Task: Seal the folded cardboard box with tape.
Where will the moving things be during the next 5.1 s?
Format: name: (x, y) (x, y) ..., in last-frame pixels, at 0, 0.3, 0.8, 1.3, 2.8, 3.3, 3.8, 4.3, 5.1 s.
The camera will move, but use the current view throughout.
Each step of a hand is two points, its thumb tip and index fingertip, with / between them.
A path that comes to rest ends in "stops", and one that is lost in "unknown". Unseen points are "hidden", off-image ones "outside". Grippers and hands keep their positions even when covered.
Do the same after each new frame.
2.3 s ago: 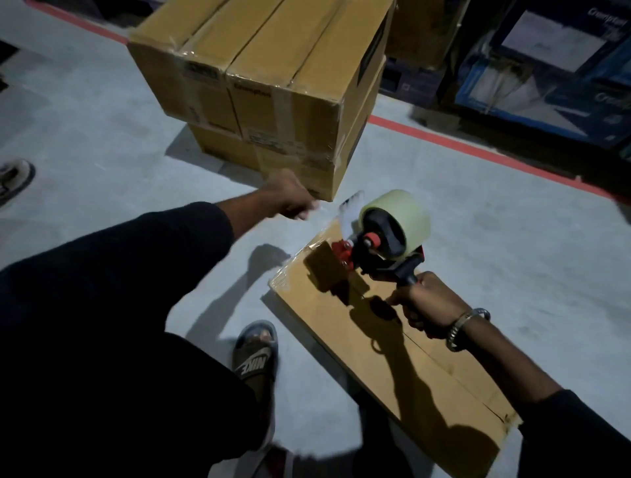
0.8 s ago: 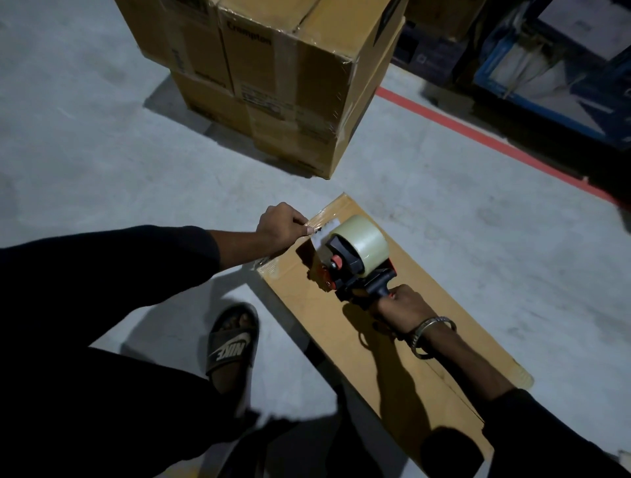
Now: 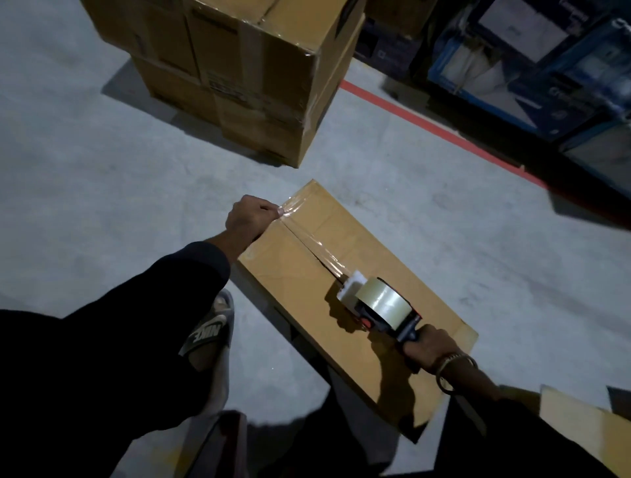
red and black tape dispenser: (381, 309) (384, 312) (420, 344) (423, 349) (435, 358) (430, 358) (462, 381) (503, 420) (553, 450)
right hand: (403, 346)/(414, 349) (407, 350)/(418, 357) (451, 378)/(455, 379) (452, 392)/(455, 394) (463, 407)/(472, 412) (458, 402)/(462, 404) (497, 423)/(498, 424) (549, 472)/outside outside

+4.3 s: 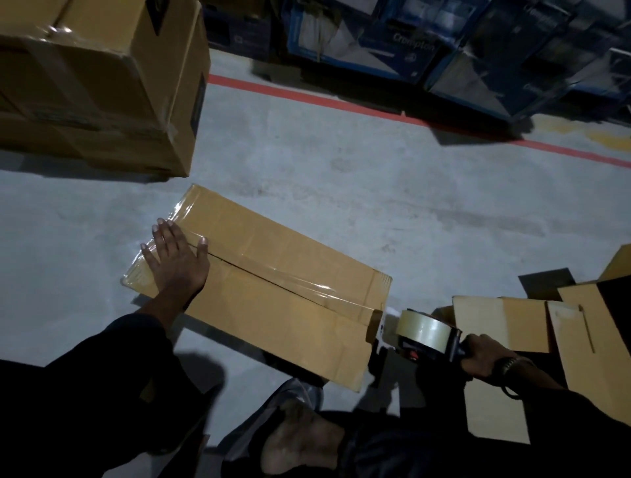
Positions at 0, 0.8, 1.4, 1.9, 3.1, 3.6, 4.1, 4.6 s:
red and black tape dispenser: (422, 338) (458, 346) (405, 344) (391, 336) (391, 341) stops
left hand: (201, 240)/(167, 227) (205, 240)/(167, 226) (229, 252)/(169, 225) (361, 348)/(351, 302) (371, 353)/(371, 308) (369, 354)/(371, 309) (366, 359)/(371, 311) (370, 359)/(373, 317)
right hand: (462, 364)/(471, 365) (498, 382)/(511, 377) (443, 360)/(440, 357) (422, 358)/(418, 349) (415, 370)/(420, 367) (419, 384)/(420, 381) (419, 379)/(423, 389) (412, 381)/(412, 387)

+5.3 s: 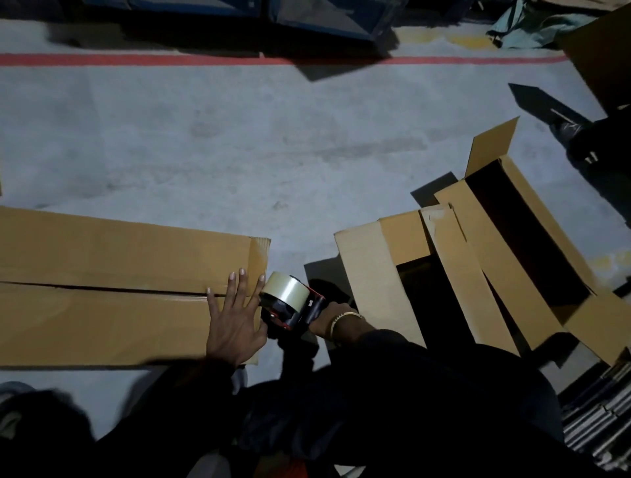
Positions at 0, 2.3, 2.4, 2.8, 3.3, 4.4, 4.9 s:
red and black tape dispenser: (287, 303) (284, 234) (283, 231) (269, 215) (264, 188) (258, 175) (242, 191)
closed cardboard box with taped seam: (118, 290) (90, 265) (87, 266) (81, 268) (64, 277) (52, 234) (52, 234)
left hand: (265, 319)/(258, 280) (187, 366)/(183, 307) (187, 369)/(178, 315) (201, 350)/(163, 313) (230, 316)/(192, 279) (232, 184)/(224, 188) (210, 191)/(211, 187)
right hand: (310, 325)/(326, 314) (268, 273)/(278, 275) (267, 278)/(277, 278) (260, 268)/(268, 266) (255, 243)/(269, 237) (244, 224)/(248, 229) (241, 238)/(241, 246)

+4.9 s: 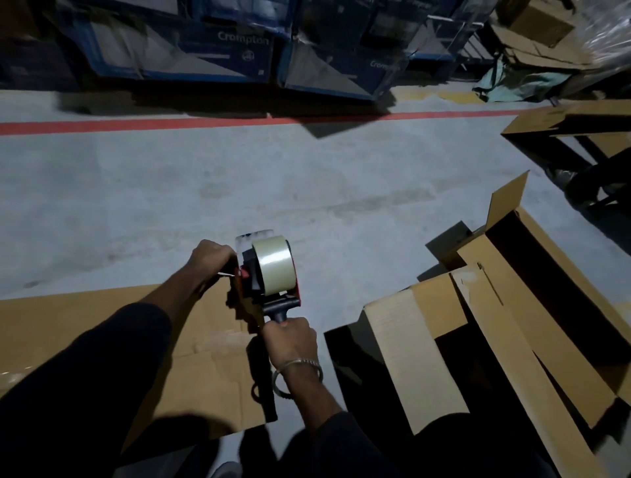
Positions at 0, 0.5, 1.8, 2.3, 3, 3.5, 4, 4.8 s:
red and black tape dispenser: (269, 274) (275, 302) (285, 318) (286, 315) (292, 316) (285, 317) (292, 350) (270, 313)
left hand: (228, 267)/(230, 265) (231, 276)/(229, 278) (259, 271)/(240, 256) (263, 273)/(262, 282) (271, 294)/(262, 282) (262, 286)/(262, 283) (255, 274)/(253, 272) (235, 290)/(237, 278)
right hand: (269, 330)/(269, 340) (265, 362)/(266, 373) (253, 392)/(274, 387) (259, 384)/(263, 381) (261, 381)/(276, 375) (277, 387)/(287, 388) (284, 415)/(281, 425) (266, 377)/(270, 383)

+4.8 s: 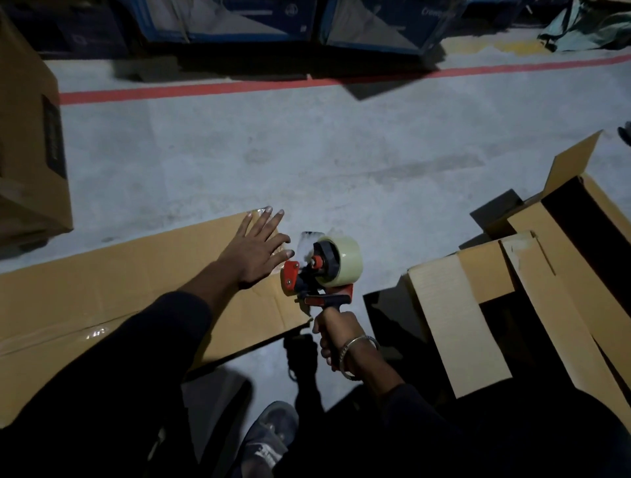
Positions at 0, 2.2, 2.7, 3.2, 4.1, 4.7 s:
red and black tape dispenser: (321, 270) hidden (332, 334) (380, 257) (342, 292) (338, 310)

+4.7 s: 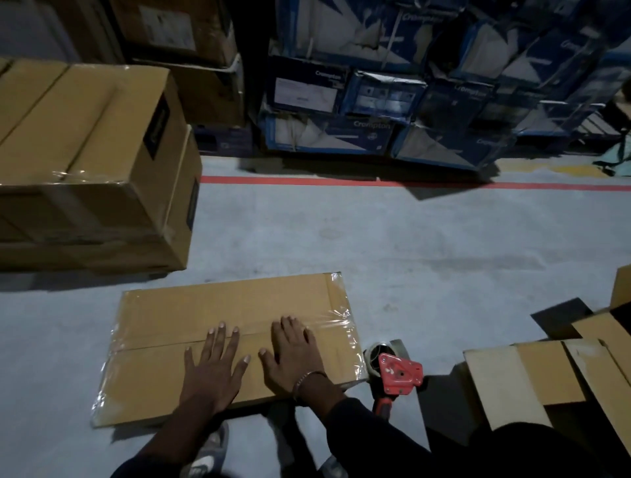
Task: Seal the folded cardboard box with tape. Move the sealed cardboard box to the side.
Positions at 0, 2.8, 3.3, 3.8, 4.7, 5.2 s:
closed cardboard box with taped seam: (230, 340) hidden hidden hidden (135, 111) (135, 111)

